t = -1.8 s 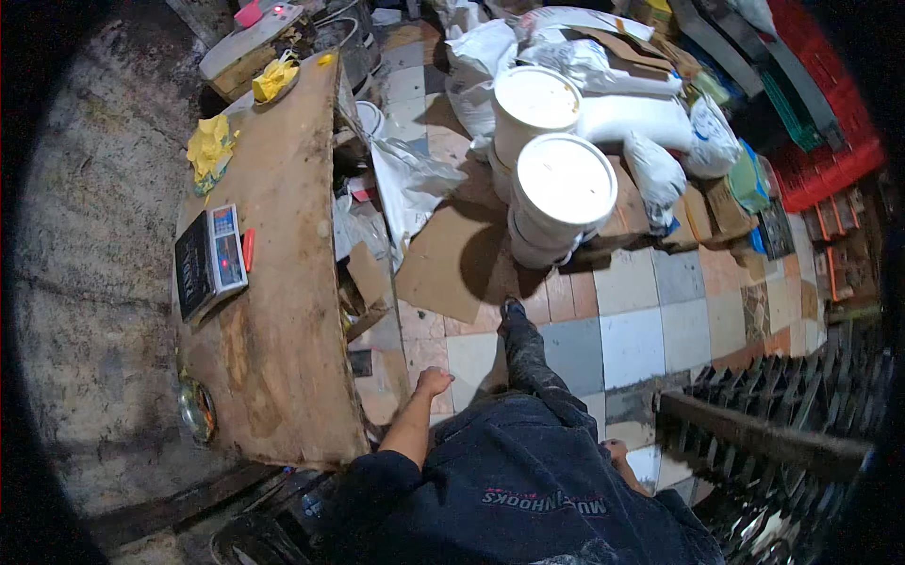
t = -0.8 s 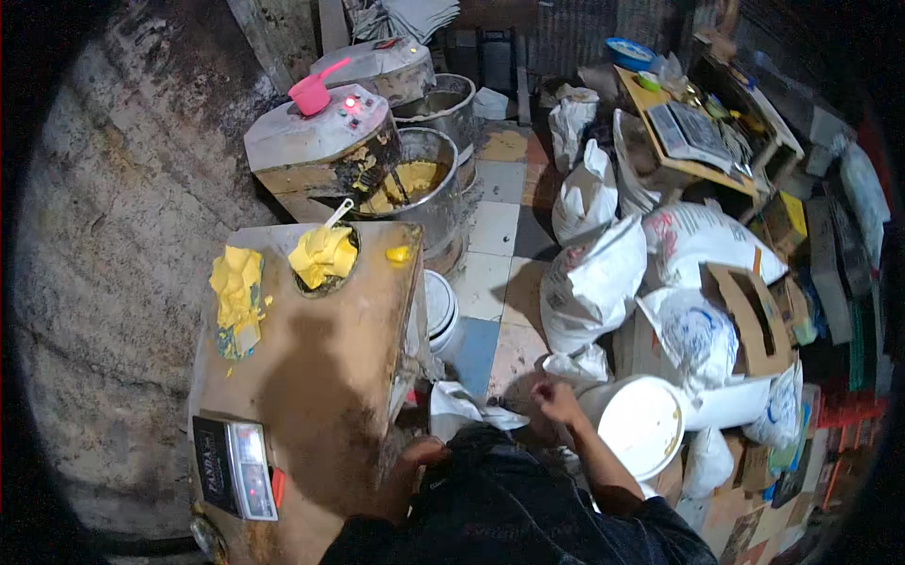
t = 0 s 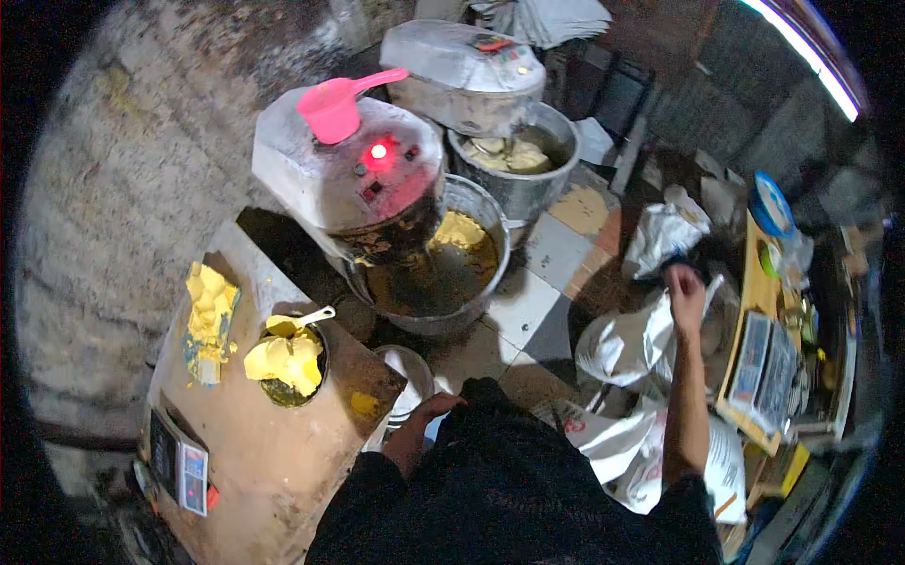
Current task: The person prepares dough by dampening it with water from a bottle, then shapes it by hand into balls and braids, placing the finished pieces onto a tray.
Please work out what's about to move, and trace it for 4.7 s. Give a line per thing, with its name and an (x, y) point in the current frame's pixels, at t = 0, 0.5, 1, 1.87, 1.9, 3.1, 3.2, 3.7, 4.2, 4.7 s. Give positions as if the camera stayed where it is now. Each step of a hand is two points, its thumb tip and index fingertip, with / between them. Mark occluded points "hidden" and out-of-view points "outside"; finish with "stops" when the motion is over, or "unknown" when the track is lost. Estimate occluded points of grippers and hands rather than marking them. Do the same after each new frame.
pink plastic scoop: (331, 110) (327, 109) (335, 103) (514, 120) (518, 124) (533, 168) (532, 168) (531, 170) (536, 160) (534, 162)
left hand: (461, 403)/(464, 406) (479, 363)/(480, 359) (515, 345)/(513, 344) (547, 325)/(543, 329) (546, 324)/(543, 328) (556, 321)/(549, 328) (553, 318)/(550, 324) (556, 306)/(554, 314) stops
right hand: (671, 276)/(667, 283) (366, 70)/(369, 69) (354, 78)/(368, 88) (543, 94)/(549, 109) (547, 97)/(551, 112) (563, 154)/(559, 155) (560, 152)/(559, 156) (560, 152)/(557, 156) (557, 140)/(559, 154) (557, 138)/(559, 153)

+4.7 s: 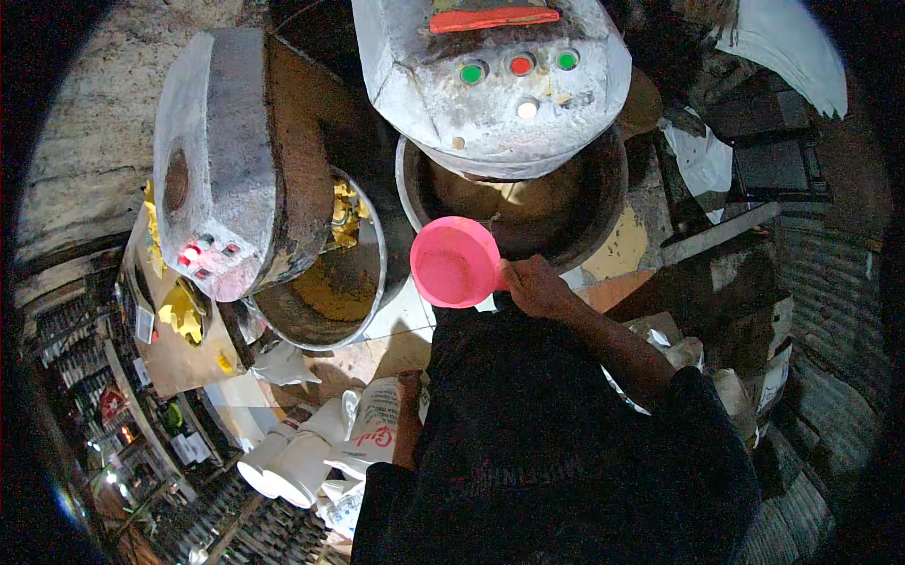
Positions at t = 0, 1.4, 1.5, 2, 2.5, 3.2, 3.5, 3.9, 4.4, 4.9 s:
pink plastic scoop: (455, 261) (455, 276) (457, 275) (432, 270) (226, 248) (143, 213) stops
left hand: (416, 368)/(418, 372) (417, 372)/(418, 363) (417, 370)/(417, 363) (419, 359)/(417, 359) (405, 365)/(403, 365) (397, 385)/(405, 385) (439, 401)/(446, 401) (482, 403)/(490, 401) (400, 419)/(406, 413) (325, 417)/(331, 412)
right hand: (502, 267)/(500, 276) (500, 284)/(501, 289) (499, 284)/(500, 285) (492, 264)/(496, 272) (306, 184)/(351, 188) (162, 136)/(183, 140) (149, 117)/(166, 102) (95, 326)/(95, 311) (298, 393)/(292, 383) (251, 382)/(251, 378)

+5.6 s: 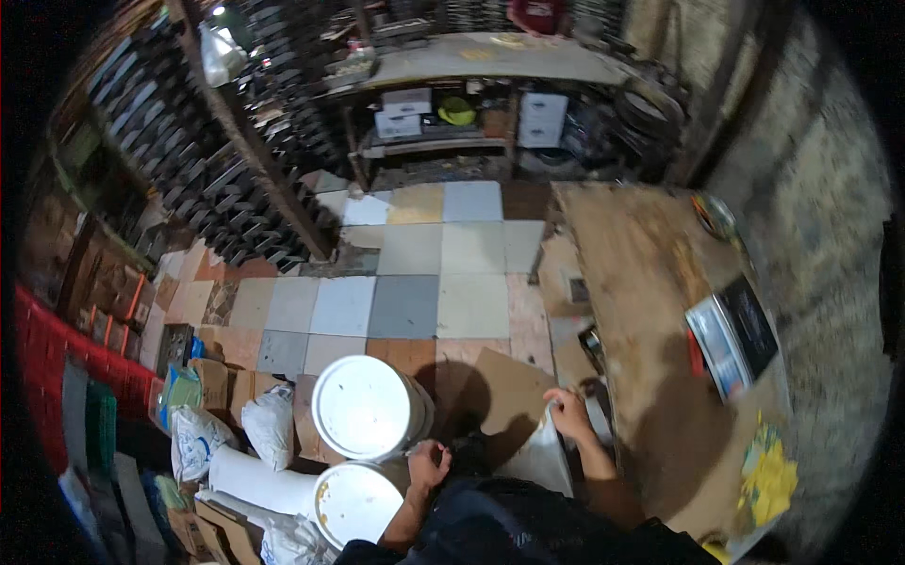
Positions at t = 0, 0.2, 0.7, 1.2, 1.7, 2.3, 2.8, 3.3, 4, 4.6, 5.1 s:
clear water bottle with red label: hidden hidden (351, 50) (351, 50) (351, 50) (351, 50) (353, 50) (342, 30) (326, 36) (321, 35) (325, 24)
red bottle cap: hidden hidden hidden (350, 40) (350, 40) (350, 40) (349, 42) (338, 19) (319, 22) (310, 17) (310, 6)
left hand: (444, 446)/(437, 446) (405, 352)/(398, 352) (438, 249)/(434, 247) (374, 280)/(375, 283) (359, 178)/(361, 184) (338, 141)/(340, 148) (326, 150)/(327, 155) (315, 76)/(314, 76) (323, 34)/(327, 31) (324, 32)/(317, 28) (317, 23)/(307, 25)
right hand: (556, 403)/(549, 396) (534, 332)/(536, 331) (589, 205)/(587, 206) (418, 107)/(415, 104) (414, 78)/(415, 81) (351, 58)/(360, 51) (349, 54)/(353, 50) (342, 38)/(341, 34) (332, 50)/(324, 43) (320, 47)/(323, 41) (322, 38)/(326, 28)

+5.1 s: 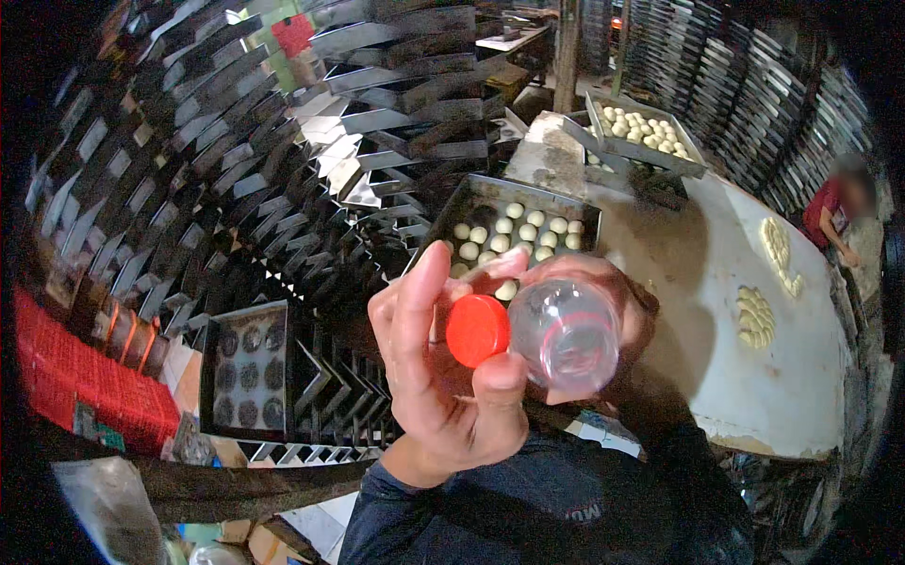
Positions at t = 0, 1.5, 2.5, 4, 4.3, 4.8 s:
clear water bottle with red label: (563, 333) (762, 244) (784, 210) (667, 264) (639, 267) (628, 276)
red bottle cap: (478, 331) (575, 493) (589, 483) (710, 263) (708, 150) (685, 112)
left hand: (506, 372)/(417, 252) (568, 557)/outside (511, 520)/(236, 513) (707, 382)/(700, 318) (657, 285)/(670, 243) (610, 253)/(630, 239)
right hand: (506, 358)/(550, 276) (654, 328)/(752, 262) (680, 301)/(762, 206) (626, 364)/(663, 279) (584, 333)/(612, 245) (614, 328)/(584, 300)

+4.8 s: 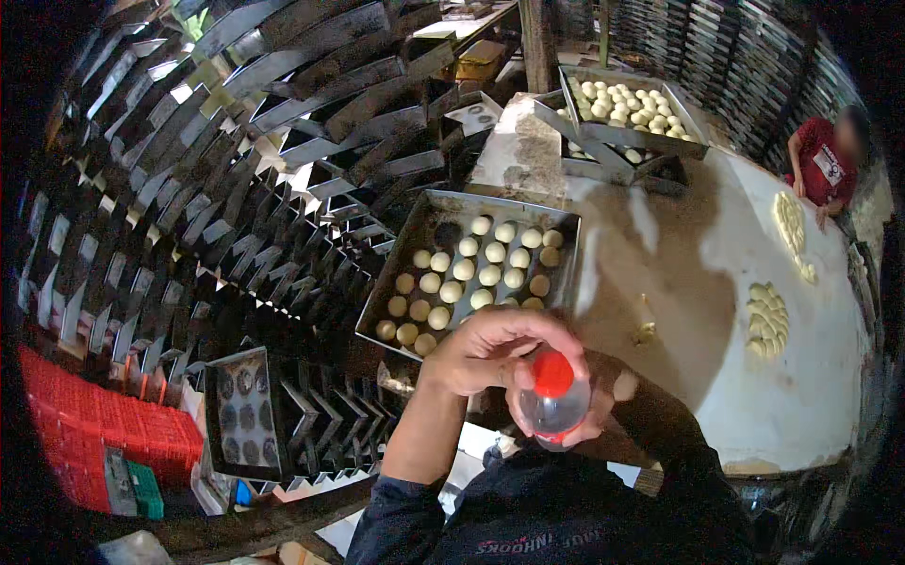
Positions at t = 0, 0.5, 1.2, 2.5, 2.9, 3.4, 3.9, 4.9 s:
clear water bottle with red label: (553, 405) (526, 151) (534, 140) (540, 151) stops
red bottle cap: (550, 373) (534, 110) (536, 112) stops
small dough piece: hidden hidden hidden hidden hidden (735, 335) (723, 385) (669, 387)
small dough piece: hidden hidden hidden hidden hidden (754, 345) (737, 381) (791, 422)
left hand: (528, 375)/(572, 339) (412, 446)/(406, 445) outside (447, 362)/(401, 356) (676, 358)/(675, 340) (733, 360)/(735, 340) (738, 385)/(727, 386) (671, 383)/(657, 393)
right hand: (555, 429)/(524, 388) (518, 149)/(527, 138) (525, 142)/(544, 130) (726, 530)/(722, 523) (798, 434)/(794, 426) (757, 348)/(759, 349) (740, 376)/(729, 381) (799, 424)/(797, 419)

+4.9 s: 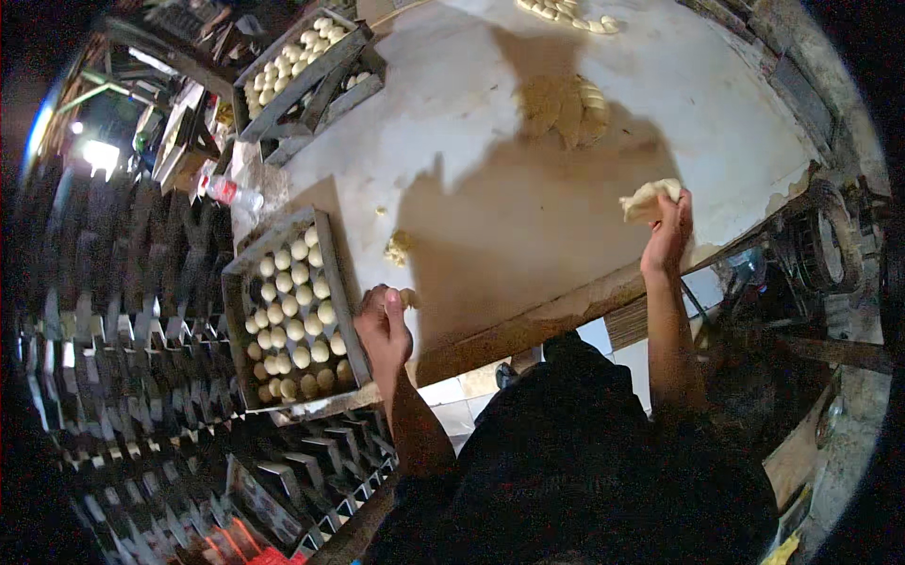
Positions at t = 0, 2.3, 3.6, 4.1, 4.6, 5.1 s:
small dough piece: (403, 298) (268, 299) hidden hidden hidden hidden
small dough piece: (651, 199) (544, 199) (642, 241) (634, 238) (627, 237) (533, 208)
small dough piece: hidden hidden (534, 86) (539, 85) (391, 99) (501, 208)
left hand: (393, 298)/(399, 310) (284, 306)/(270, 293) (548, 89)/(547, 80) (550, 97)/(553, 97) (405, 91)/(411, 91) (493, 196)/(476, 182)
right hand: (664, 195)/(661, 188) (533, 189)/(536, 196) (628, 230)/(632, 231) (619, 231)/(624, 231) (615, 229)/(620, 228) (544, 214)/(535, 207)

